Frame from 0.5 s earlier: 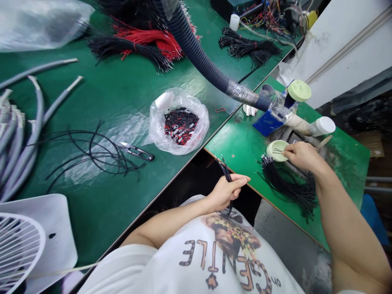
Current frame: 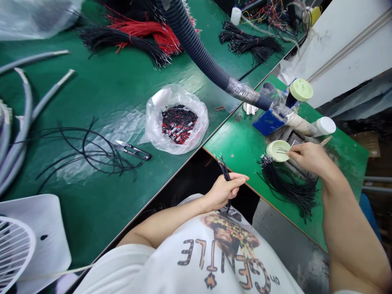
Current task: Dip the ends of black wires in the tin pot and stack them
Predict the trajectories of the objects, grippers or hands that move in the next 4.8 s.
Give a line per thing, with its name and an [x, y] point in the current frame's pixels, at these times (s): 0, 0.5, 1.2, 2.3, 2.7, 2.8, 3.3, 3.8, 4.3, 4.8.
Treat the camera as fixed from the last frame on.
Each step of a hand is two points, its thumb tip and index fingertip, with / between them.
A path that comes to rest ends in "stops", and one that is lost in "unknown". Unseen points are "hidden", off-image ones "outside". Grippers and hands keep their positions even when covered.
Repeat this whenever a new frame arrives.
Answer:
bundle of black wires: [227, 176] [223, 174] [221, 174] [248, 194] [249, 191] [245, 189] [243, 188] [253, 195] [256, 198] [252, 194]
small bunch of black wires: [289, 153] [313, 157] [310, 156] hidden hidden hidden hidden hidden hidden hidden
small bunch of black wires: hidden hidden hidden hidden hidden [253, 186] [325, 217] [269, 202] [262, 196] [270, 207]
left hand: [246, 178]/[248, 180] [243, 176]/[244, 178] [241, 176]/[242, 178] [264, 213]/[247, 210] [266, 211]/[249, 215] [267, 206]/[249, 214] [257, 192]/[253, 199] [268, 204]/[253, 201] [273, 206]/[253, 204] [272, 204]/[255, 205]
right hand: [291, 153]/[291, 158] [311, 156]/[311, 160] [309, 156]/[310, 158] [253, 197]/[250, 198] [252, 191]/[252, 197] [255, 189]/[254, 195] [331, 231]/[310, 221] [266, 207]/[267, 211] [262, 202]/[260, 200] [273, 209]/[267, 213]

